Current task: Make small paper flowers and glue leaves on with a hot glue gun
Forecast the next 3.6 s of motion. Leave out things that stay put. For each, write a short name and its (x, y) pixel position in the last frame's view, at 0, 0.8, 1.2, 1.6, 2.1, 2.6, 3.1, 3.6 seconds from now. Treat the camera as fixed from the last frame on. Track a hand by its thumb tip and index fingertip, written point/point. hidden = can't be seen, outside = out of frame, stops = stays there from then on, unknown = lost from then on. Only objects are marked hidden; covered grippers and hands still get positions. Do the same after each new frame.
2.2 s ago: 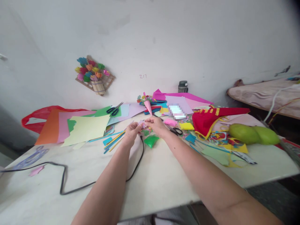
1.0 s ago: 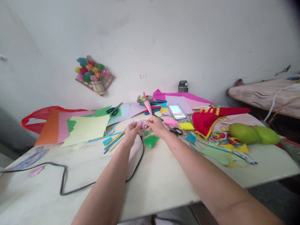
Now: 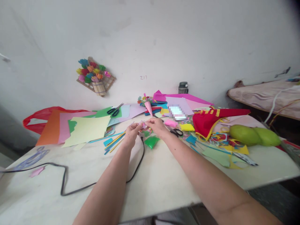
small pink paper flower: (144, 126) (144, 126) (150, 118) (158, 122) (157, 125) stops
left hand: (142, 123)/(144, 128) (143, 123)/(142, 128) (141, 122)/(142, 127) (139, 122)/(138, 128) (137, 124)/(140, 131) (136, 125)/(137, 130) (136, 125)/(139, 132) (138, 125)/(140, 132)
right hand: (145, 123)/(144, 125) (144, 123)/(145, 125) (152, 117)/(152, 120) (160, 120)/(160, 122) (159, 121)/(159, 120) (163, 122)/(162, 122) (161, 128)/(161, 126) (163, 121)/(161, 121)

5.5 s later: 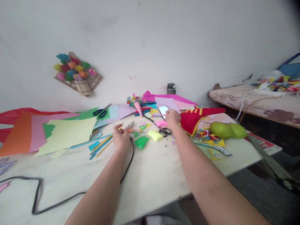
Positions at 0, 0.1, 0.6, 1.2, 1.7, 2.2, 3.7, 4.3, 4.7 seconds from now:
pink clay packet: (162, 124) (162, 124) (162, 124) (162, 124) (162, 124) (159, 124) (132, 125) (127, 126) (126, 127)
left hand: (127, 128)/(122, 125) (125, 128)/(122, 125) (121, 127)/(124, 129) (131, 129)/(128, 127) (133, 132)/(131, 131) (133, 129)/(134, 131) (136, 126)/(136, 124) (136, 126)/(134, 123) (136, 127)/(132, 122)
right hand: (168, 114)/(167, 114) (166, 113)/(165, 114) (148, 123)/(147, 123) (139, 131)/(136, 131) (137, 133)/(135, 134) (159, 122)/(164, 119) (137, 131)/(133, 122) (137, 125)/(133, 121) (137, 124)/(134, 123)

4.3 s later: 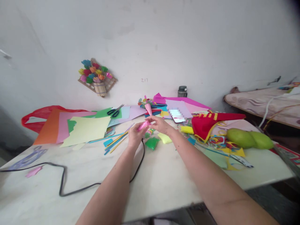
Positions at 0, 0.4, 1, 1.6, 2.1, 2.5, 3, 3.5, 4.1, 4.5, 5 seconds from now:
right hand: (149, 125)/(145, 121) (149, 124)/(146, 124) (149, 125)/(147, 124) (150, 125)/(151, 126) (149, 124)/(151, 127) (150, 125)/(149, 126) (150, 125)/(148, 125) (150, 125)/(148, 126) (151, 126)/(149, 126) (152, 127)/(151, 125) (151, 125)/(148, 125)

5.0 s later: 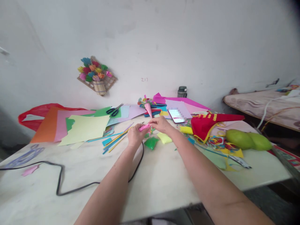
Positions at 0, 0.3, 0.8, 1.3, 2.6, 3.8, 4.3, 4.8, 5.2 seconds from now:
pink clay packet: (145, 127) (145, 127) (145, 128) (147, 129) (149, 129) (165, 124) (174, 125) stops
left hand: (149, 128)/(145, 127) (149, 127)/(146, 126) (149, 128)/(147, 127) (150, 129)/(148, 128) (146, 125)/(145, 126) (161, 120)/(159, 121) (165, 117)/(163, 118) (147, 126)/(146, 126) (146, 131)/(145, 131)
right hand: (151, 124)/(148, 125) (151, 126)/(147, 125) (151, 127)/(148, 128) (153, 127)/(151, 128) (154, 117)/(155, 121) (170, 109)/(169, 111) (168, 111)/(168, 114) (157, 122)/(159, 123) (151, 126)/(151, 126)

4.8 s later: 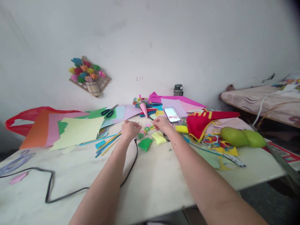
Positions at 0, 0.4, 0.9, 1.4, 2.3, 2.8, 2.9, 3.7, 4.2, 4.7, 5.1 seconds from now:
small green paper piece: (141, 136) (141, 136) (141, 136) (141, 135) (142, 135) (143, 135) (143, 135) (141, 130) (142, 126) stops
left hand: (141, 127)/(140, 127) (140, 132)/(139, 132) (135, 133)/(138, 134) (137, 135)/(138, 134) (142, 136)/(141, 135) (142, 136)/(141, 135) (142, 136)/(141, 135) (139, 127)/(138, 128) (138, 122)/(138, 124) (141, 125)/(141, 124) (136, 122)/(135, 120)
right hand: (151, 123)/(153, 124) (145, 126)/(145, 126) (143, 129)/(146, 132) (152, 118)/(152, 121) (147, 125)/(146, 126) (146, 126)/(146, 128) (146, 126)/(146, 127) (145, 126)/(144, 125) (144, 125)/(145, 126) (144, 124)/(143, 123) (144, 123)/(142, 123)

